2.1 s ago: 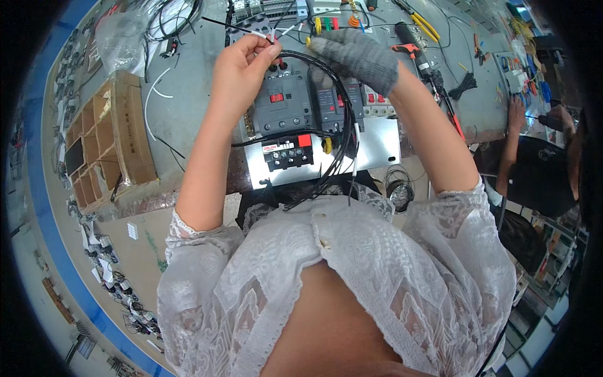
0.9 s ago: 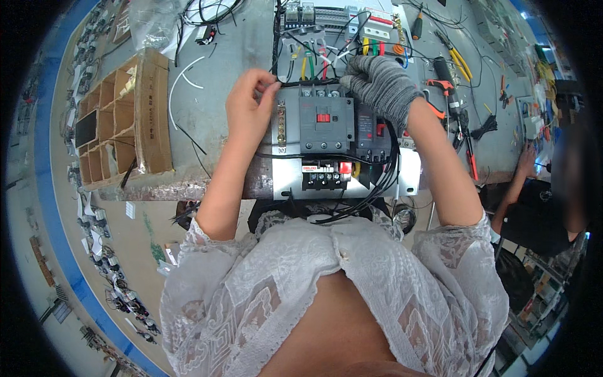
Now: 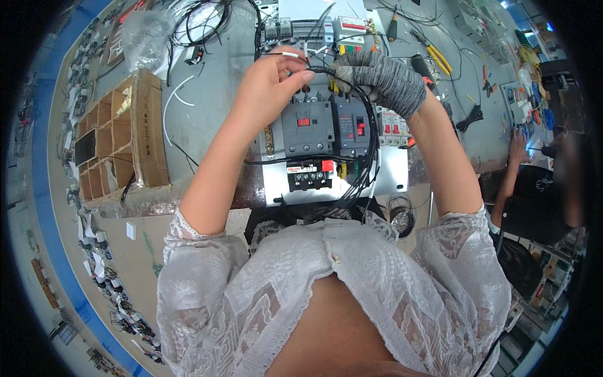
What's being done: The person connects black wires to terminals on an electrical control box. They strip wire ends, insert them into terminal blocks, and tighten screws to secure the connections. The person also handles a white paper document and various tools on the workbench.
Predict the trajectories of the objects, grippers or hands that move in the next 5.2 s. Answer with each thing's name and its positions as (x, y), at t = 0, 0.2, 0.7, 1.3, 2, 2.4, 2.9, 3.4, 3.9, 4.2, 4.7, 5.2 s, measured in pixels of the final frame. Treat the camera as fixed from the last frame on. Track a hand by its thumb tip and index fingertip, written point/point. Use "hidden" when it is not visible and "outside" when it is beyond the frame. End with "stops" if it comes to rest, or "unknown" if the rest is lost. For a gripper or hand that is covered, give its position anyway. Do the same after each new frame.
black wire bundle: (367, 108) (361, 107) (353, 104) (348, 111) (334, 119) (326, 122) (321, 121) (317, 119) (321, 121) (312, 121) (328, 117) (336, 136)
left hand: (308, 73)/(305, 63) (308, 76)/(306, 71) (311, 69)/(307, 62) (318, 73)/(319, 65) (319, 77)/(317, 71) (319, 83)/(318, 74) (327, 129)/(323, 119) (332, 134)/(331, 125) (334, 127)/(335, 111) (275, 177)/(277, 157) (315, 136)/(305, 122) (303, 158)/(314, 135)
right hand: (337, 69)/(338, 76) (333, 71)/(329, 81) (327, 66)/(324, 83) (338, 74)/(333, 75) (338, 101)/(328, 85) (337, 122)/(328, 109) (339, 115)/(335, 103) (333, 116)/(324, 122) (340, 114)/(330, 118) (336, 112)/(329, 115) (349, 118)/(350, 106) (343, 144)/(345, 132)

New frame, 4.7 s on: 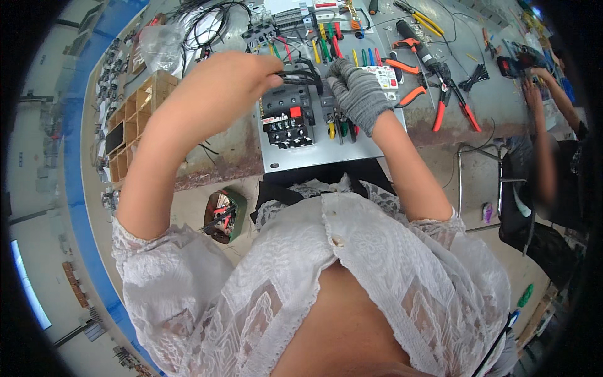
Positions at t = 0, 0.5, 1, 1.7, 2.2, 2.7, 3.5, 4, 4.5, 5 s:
black wire bundle: (300, 75) (308, 89) (330, 113) (327, 113) (327, 107) (327, 107) (330, 98) (333, 104) (330, 103) (325, 102)
left hand: (271, 80)/(267, 74) (264, 100)/(276, 84) (257, 81)/(256, 73) (268, 88)/(262, 81) (272, 85)/(260, 79) (277, 83)/(266, 79) (260, 81)/(255, 73) (266, 78)/(260, 71) (265, 84)/(262, 69) (264, 86)/(256, 82)
right hand: (331, 80)/(333, 71) (327, 104)/(326, 92) (343, 70)/(328, 60) (322, 73)/(323, 65) (330, 83)/(321, 74) (323, 82)/(315, 75) (321, 78)/(318, 75) (320, 77)/(316, 74) (324, 80)/(317, 75) (325, 80)/(315, 73)

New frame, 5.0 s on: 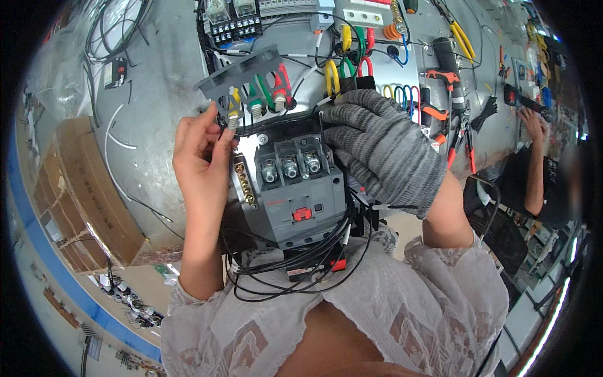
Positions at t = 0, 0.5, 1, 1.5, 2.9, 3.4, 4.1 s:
black wire bundle: (349, 193) (344, 185) (354, 189) (355, 191) (319, 141) (295, 150) (337, 131)
left hand: (229, 131)/(216, 126) (226, 136)/(213, 122) (235, 132)/(222, 101) (235, 131)/(222, 100) (221, 116)/(216, 94) (216, 120)/(206, 95) (234, 110)/(225, 90)
right hand: (349, 154)/(332, 134) (355, 64)/(332, 53) (321, 58)/(309, 49) (352, 86)/(347, 66) (485, 86)/(484, 80) (511, 96)/(506, 87) (509, 45)/(502, 30)

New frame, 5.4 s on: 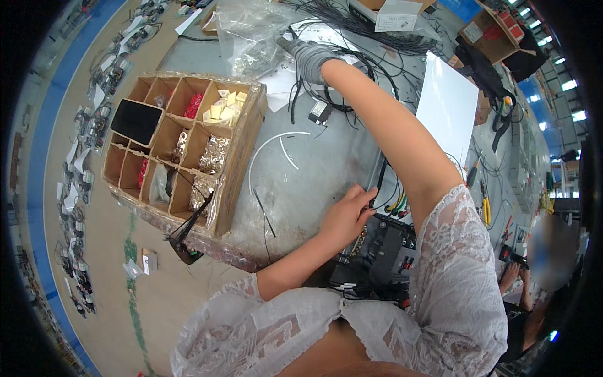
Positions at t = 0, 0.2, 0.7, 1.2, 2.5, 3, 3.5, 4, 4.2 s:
black wire bundle: (400, 275) (400, 277) (393, 287) (397, 288) (413, 283) (416, 282) (423, 271) (406, 268) (403, 272)
bunch of black cable ties: (193, 219) (193, 219) (193, 219) (193, 219) (193, 219) (193, 219) (193, 219) (187, 155) (221, 133)
left hand: (371, 210)/(376, 188) (371, 211)/(376, 189) (368, 210)/(374, 189) (367, 212)/(373, 191) (369, 212)/(376, 191) (372, 209)/(376, 187) (377, 209)/(379, 190) (366, 208)/(368, 190) (258, 235)/(259, 230)
right hand: (304, 61)/(281, 44) (307, 70)/(294, 56) (321, 82)/(310, 73) (422, 86)/(418, 83) (402, 88)/(394, 85) (362, 96)/(347, 86) (229, 172)/(219, 166) (188, 153)/(190, 141) (225, 117)/(225, 114)

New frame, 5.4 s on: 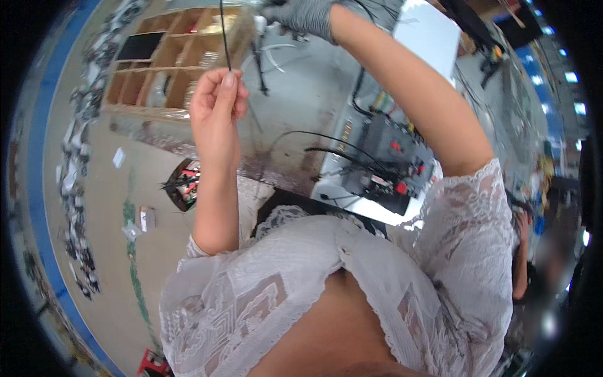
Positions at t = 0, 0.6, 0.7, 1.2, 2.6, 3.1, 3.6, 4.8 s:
black wire bundle: (391, 176) (391, 176) (391, 176) (404, 177) (405, 183) (404, 185) (402, 185) (415, 184)
single black cable tie: (226, 52) (323, 47) (320, 43) (319, 81) (321, 89) (320, 90) (322, 91) (330, 94)
left hand: (230, 74)/(237, 73) (307, 46)/(316, 45) (322, 45)/(329, 47) (325, 81)/(324, 82) (330, 89)/(324, 90) (329, 91)/(323, 91) (331, 92)/(326, 93) (335, 95)/(326, 94)
right hand: (264, 20)/(267, 16) (367, 48)/(360, 49) (358, 53)/(355, 53) (391, 117)/(387, 116) (368, 111)/(365, 104) (378, 117)/(361, 104) (377, 118)/(360, 106) (377, 104)/(368, 108)

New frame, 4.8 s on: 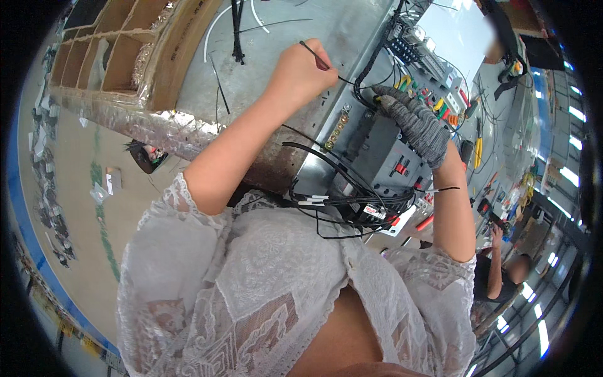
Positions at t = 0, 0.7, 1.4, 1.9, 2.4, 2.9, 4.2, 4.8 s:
black wire bundle: (405, 196) (403, 195) (404, 198) (405, 198) (405, 197) (404, 198) (399, 183) (400, 185)
single black cable tie: (328, 68) (330, 61) (331, 64) (320, 60) (325, 74) (321, 81) (338, 69) hidden
left hand: (333, 71)/(322, 67) (340, 68)/(329, 66) (337, 70)/(326, 66) (337, 66)/(326, 66) (326, 76)/(325, 71) (331, 85)/(328, 81) (346, 80)/(348, 73) (356, 85)/(361, 82)
right hand: (387, 97)/(372, 96) (380, 99)/(367, 95) (383, 103)/(369, 101) (380, 116)/(366, 103) (383, 122)/(361, 105) (372, 114)/(360, 103) (372, 103)/(369, 93) (383, 113)/(376, 101)

